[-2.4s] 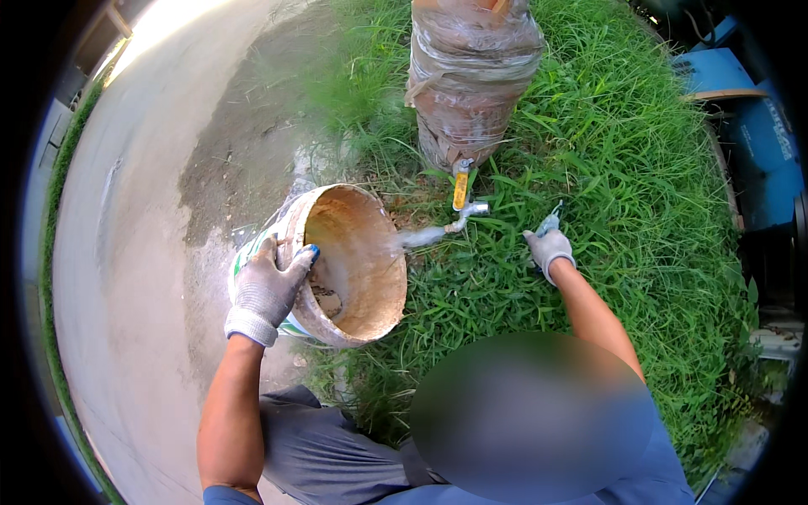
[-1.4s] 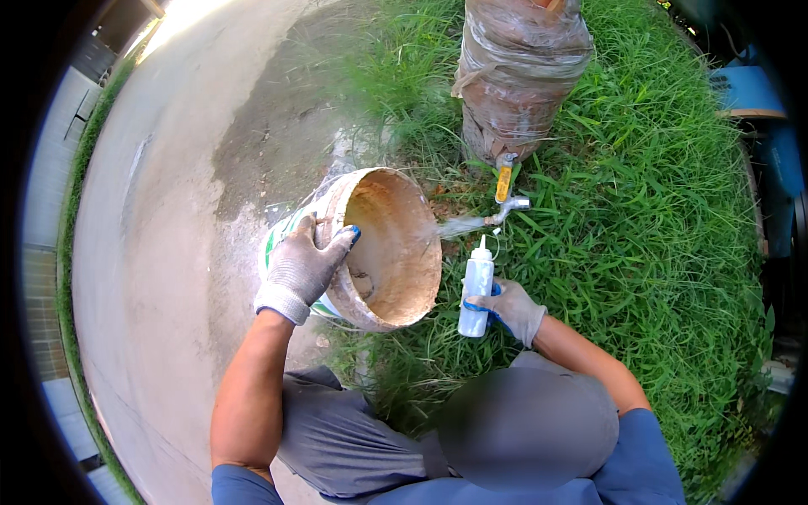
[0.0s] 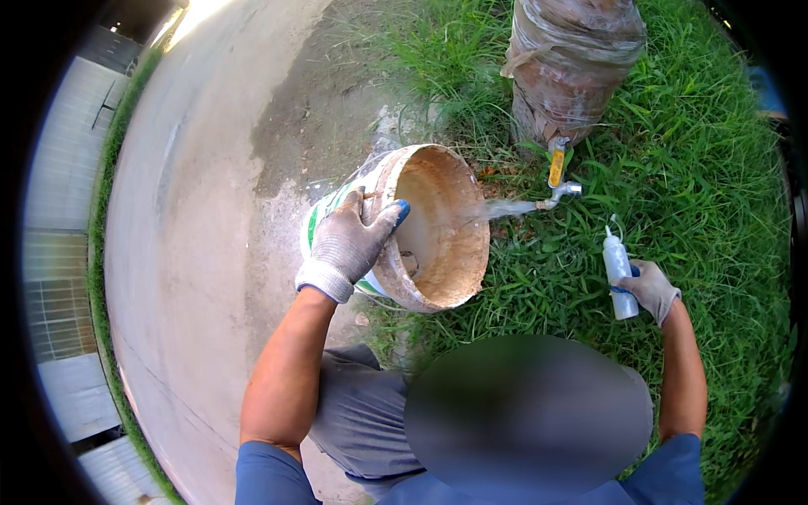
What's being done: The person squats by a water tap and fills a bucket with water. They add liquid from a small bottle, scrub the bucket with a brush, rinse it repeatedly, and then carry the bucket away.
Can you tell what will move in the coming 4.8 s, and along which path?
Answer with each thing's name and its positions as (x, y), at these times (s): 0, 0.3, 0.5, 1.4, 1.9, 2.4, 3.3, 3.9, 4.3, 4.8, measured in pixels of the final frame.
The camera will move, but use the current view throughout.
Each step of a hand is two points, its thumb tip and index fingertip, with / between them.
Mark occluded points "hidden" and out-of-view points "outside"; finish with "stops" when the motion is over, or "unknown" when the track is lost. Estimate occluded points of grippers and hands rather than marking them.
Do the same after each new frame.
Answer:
white plastic bucket with green label: (401, 229) (407, 226) (408, 226) (424, 248) (430, 234) (439, 228) (441, 231) (429, 221) (404, 241) (349, 291)
small white squeeze bottle: (620, 276) (630, 237) (628, 258) stops
left hand: (397, 209)/(364, 197) (389, 212)/(359, 199) (392, 211)/(356, 198) (386, 236)/(366, 224) (406, 207)/(387, 195) (421, 200)/(401, 189) (418, 208)/(400, 191) (394, 196)/(376, 178) (382, 220)/(363, 204) (402, 215)/(356, 201)
right hand: (614, 284)/(619, 273) (624, 245)/(639, 231) (592, 192)/(602, 177) (471, 290)/(463, 291) (478, 277)/(467, 275) (483, 274)/(472, 273) (487, 283)/(475, 279) (473, 275)/(462, 272) (455, 278)/(447, 282) (424, 310)/(417, 325)

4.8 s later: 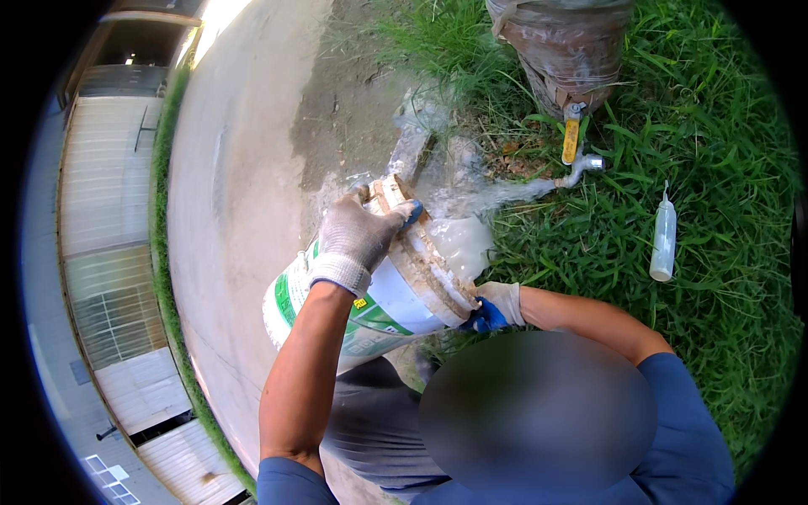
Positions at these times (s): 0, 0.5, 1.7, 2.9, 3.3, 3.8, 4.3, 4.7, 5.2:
white plastic bucket with green label: (376, 280) (367, 257) (444, 196) (432, 223) (425, 221) (426, 222) (427, 220) stops
glue roller with hopper and handle: (440, 236) (440, 236) (440, 236) (440, 236) (435, 233) (431, 231) (472, 230) (497, 226) (511, 210)
left hand: (408, 210)/(369, 199) (407, 191)/(365, 173) (428, 180)/(393, 148) (395, 255)/(361, 211) (413, 262)/(375, 208) (401, 251)/(366, 205) (412, 242)/(372, 198) (416, 238)/(372, 196) (419, 236)/(373, 192)
right hand: (459, 292)/(452, 307) (452, 277)/(447, 291) (488, 245)/(483, 248) (454, 277)/(464, 263) (376, 237)/(369, 223) (480, 271)/(474, 258) (516, 283)/(522, 274) (530, 287)/(537, 279) (539, 273)/(546, 263)

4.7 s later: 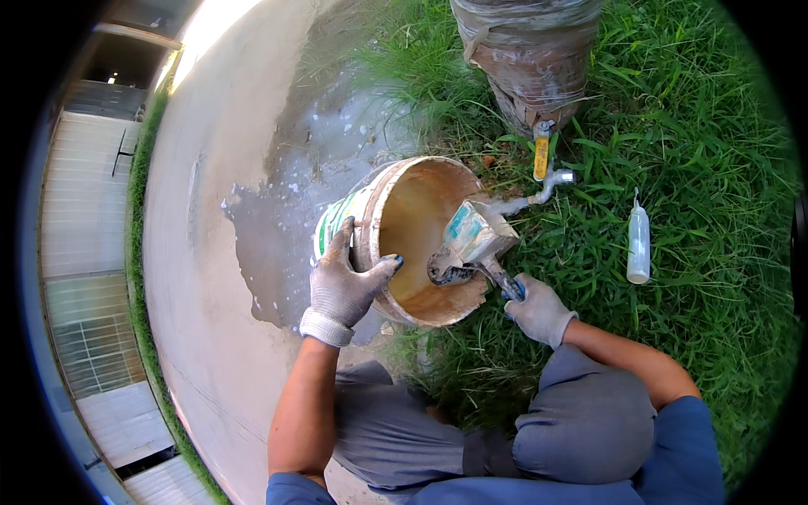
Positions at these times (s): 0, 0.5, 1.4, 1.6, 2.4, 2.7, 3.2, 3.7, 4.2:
glue roller with hopper and handle: (476, 242) (490, 225) (493, 220) (469, 228) (466, 236) (483, 251) (502, 243) (486, 255) (493, 237)
left hand: (394, 263)/(349, 223) (398, 260)/(350, 218) (402, 256)/(351, 219) (402, 255)/(352, 220) (404, 255)/(354, 217) (401, 255)/(352, 217) (410, 233)/(362, 200) (415, 236)/(365, 205) (417, 238)/(367, 205)
right hand: (510, 304)/(516, 297) (517, 291)/(524, 280) (524, 285)/(528, 271) (520, 282)/(523, 265) (542, 252)/(532, 238) (563, 274)/(552, 257) (554, 299)/(558, 278) (532, 297)/(527, 304) (532, 266)/(517, 287)

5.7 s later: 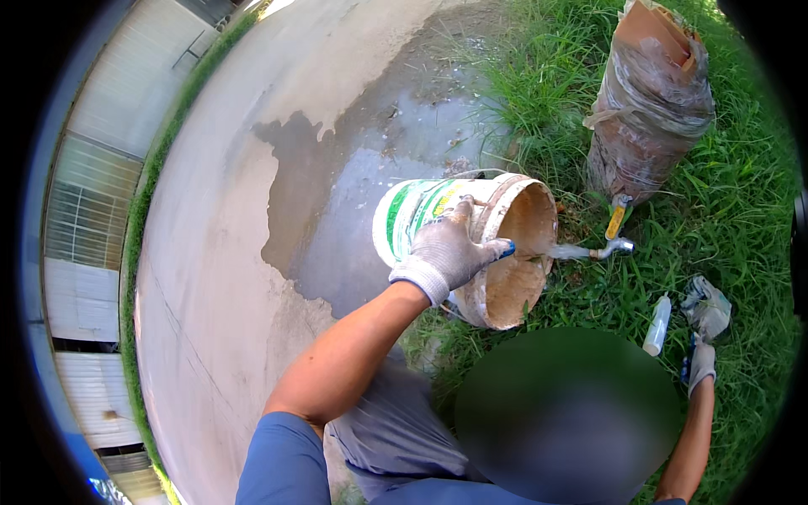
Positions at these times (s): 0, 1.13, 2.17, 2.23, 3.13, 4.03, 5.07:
white plastic bucket with green label: (470, 246) (494, 263) (499, 242) (494, 235) (458, 248) (431, 247) (460, 249)
left hand: (509, 249)/(463, 201) (492, 244)/(475, 226) (479, 214)/(464, 208) (471, 194)/(457, 192) (482, 180)/(450, 197) (513, 185)/(472, 176) (500, 203)/(464, 188)
right hand: (698, 330)/(693, 347) (515, 321)/(509, 315) (517, 306)/(509, 303) (516, 292)/(507, 291) (491, 298)/(481, 302) (476, 298)/(461, 309) (486, 295)/(472, 303)

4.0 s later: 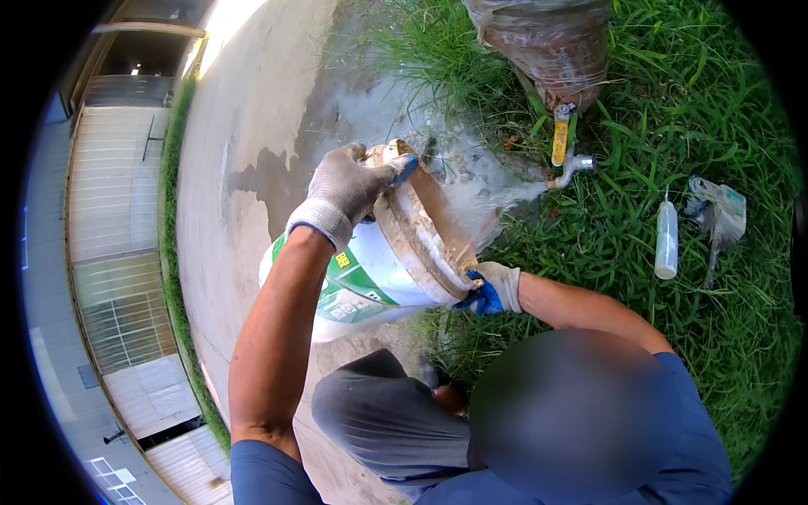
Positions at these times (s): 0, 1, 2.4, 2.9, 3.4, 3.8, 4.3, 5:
white plastic bucket with green label: (379, 245) (413, 232) (406, 240) (418, 223) (430, 214) (429, 214) (427, 214) (414, 217)
left hand: (409, 162)/(378, 167) (411, 182)/(381, 179) (355, 251)/(336, 220) (405, 220)/(372, 193) (416, 214)/(379, 178) (419, 210)/(378, 179) (423, 210)/(379, 177) (427, 209)/(385, 177)
right hand: (457, 268)/(446, 284) (470, 260)/(461, 272) (423, 248)/(415, 241) (505, 270)/(512, 264) (505, 272)/(513, 264) (503, 276)/(514, 269) (511, 267)/(522, 262) (554, 161)/(581, 154)

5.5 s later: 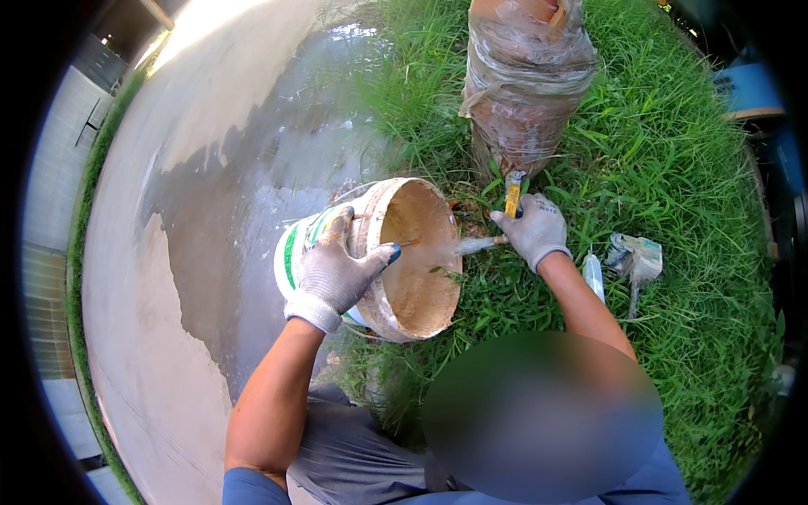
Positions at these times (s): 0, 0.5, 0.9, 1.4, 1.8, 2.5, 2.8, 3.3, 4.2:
white plastic bucket with green label: (372, 260) (372, 258) (370, 260) (379, 259) (377, 258) (361, 268) (365, 266) (378, 257) (392, 255)
right hand: (499, 216)/(522, 213) (508, 217)/(523, 209) (513, 213)/(524, 205) (547, 201)/(545, 201) (536, 202)/(527, 215) (542, 198)/(532, 202) (545, 198)/(535, 204) (535, 201)/(526, 211) (634, 282)/(633, 288)

